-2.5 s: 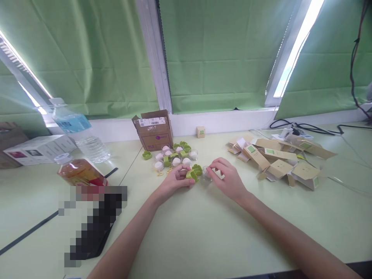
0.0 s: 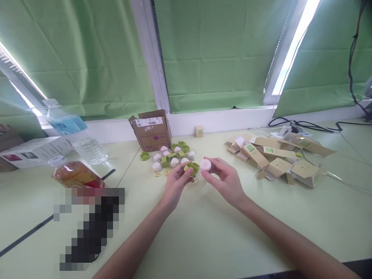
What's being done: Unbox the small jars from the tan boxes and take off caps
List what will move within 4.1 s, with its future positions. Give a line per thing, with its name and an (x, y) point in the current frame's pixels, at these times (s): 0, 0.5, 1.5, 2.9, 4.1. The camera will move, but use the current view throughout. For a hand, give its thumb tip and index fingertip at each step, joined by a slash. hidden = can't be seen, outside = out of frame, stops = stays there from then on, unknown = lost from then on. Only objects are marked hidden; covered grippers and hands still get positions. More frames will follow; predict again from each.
green leaf-shaped cap: (192, 168) (196, 170) (196, 170) (198, 175) (197, 175)
small round pale pink jar: (205, 165) (204, 167) (202, 171) (203, 173) (201, 177)
left hand: (194, 169)/(193, 163) (199, 173)/(196, 165) (201, 176)/(198, 166) (201, 176)/(200, 169) (203, 181)/(202, 172)
right hand: (203, 173)/(202, 161) (204, 169)/(202, 163) (203, 175)/(197, 166) (202, 175)/(198, 175) (202, 181)/(196, 173)

